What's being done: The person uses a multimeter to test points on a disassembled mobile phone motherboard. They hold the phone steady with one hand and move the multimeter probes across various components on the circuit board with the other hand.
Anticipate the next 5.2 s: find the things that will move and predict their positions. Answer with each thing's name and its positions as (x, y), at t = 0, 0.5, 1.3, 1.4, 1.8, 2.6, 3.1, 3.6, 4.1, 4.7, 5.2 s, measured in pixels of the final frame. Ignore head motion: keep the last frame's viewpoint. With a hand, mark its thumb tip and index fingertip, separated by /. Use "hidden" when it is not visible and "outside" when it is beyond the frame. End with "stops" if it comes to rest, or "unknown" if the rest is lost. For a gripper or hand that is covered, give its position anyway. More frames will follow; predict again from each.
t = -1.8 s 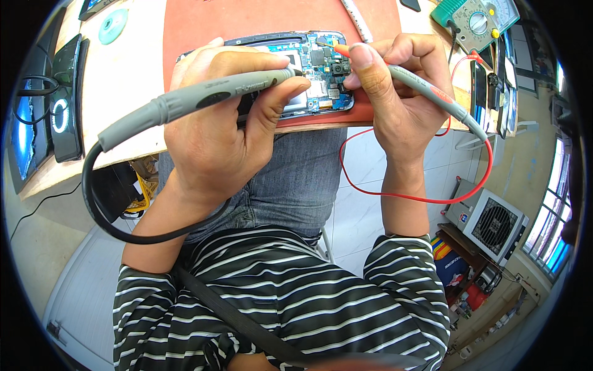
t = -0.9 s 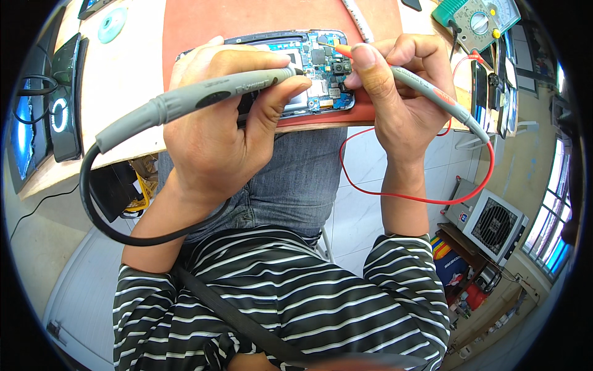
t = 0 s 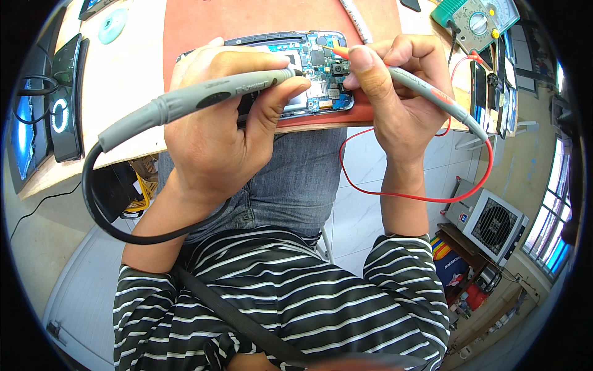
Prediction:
grey multimeter probe with red lead: (419, 86) (419, 86) (420, 85) (420, 85) (431, 95) (417, 79) stops

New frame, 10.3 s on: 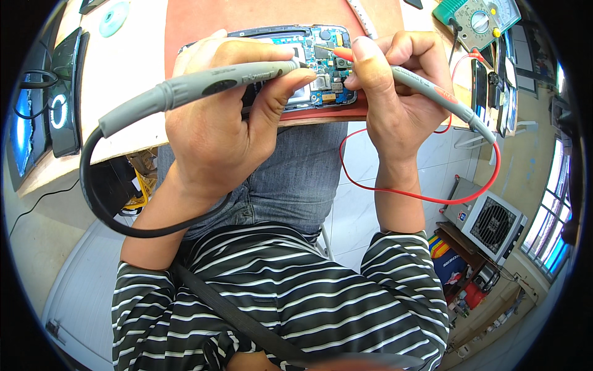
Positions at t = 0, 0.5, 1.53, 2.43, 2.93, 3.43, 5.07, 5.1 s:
grey multimeter probe with black lead: (204, 83) (203, 83) (203, 84) (203, 84) (193, 96) (187, 108) (183, 98) (183, 98)
grey multimeter probe with red lead: (424, 87) (423, 86) (424, 87) (425, 85) (448, 81) (429, 86) stops
right hand: (357, 45)/(385, 55) (360, 44)/(387, 55) (361, 45)/(388, 55) (361, 45)/(389, 57) (398, 42)/(419, 65) (376, 43)/(404, 68) (366, 48)/(393, 70) (366, 49)/(393, 70)

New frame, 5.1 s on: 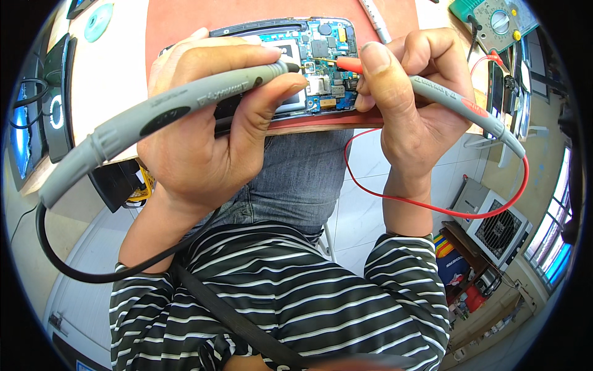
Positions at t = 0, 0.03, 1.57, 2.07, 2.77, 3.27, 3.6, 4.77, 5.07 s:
grey multimeter probe with red lead: (445, 97) (445, 97) (445, 98) (446, 99) (461, 106) (452, 113) (447, 116) (444, 120) (444, 121)
right hand: (372, 46)/(405, 72) (372, 47)/(405, 73) (375, 48)/(406, 74) (373, 46)/(407, 73) (399, 49)/(428, 79) (399, 50)/(429, 85) (392, 54)/(416, 83) (381, 52)/(403, 86) (379, 55)/(404, 87)

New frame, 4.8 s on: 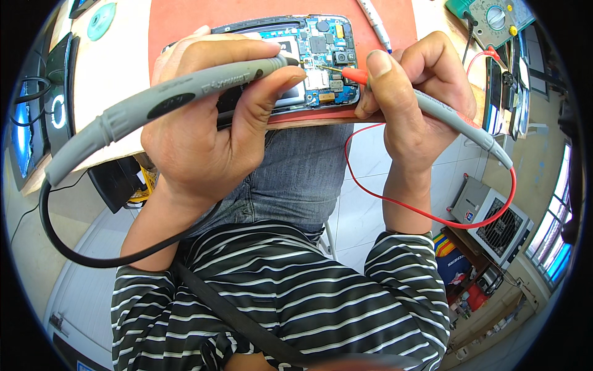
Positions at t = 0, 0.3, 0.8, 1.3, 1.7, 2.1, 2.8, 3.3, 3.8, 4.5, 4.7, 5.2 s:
grey multimeter probe with black lead: (166, 97) (166, 98) (167, 96) (167, 97) (168, 96) (168, 96) (167, 96) (168, 95) (170, 93) (172, 82) stops

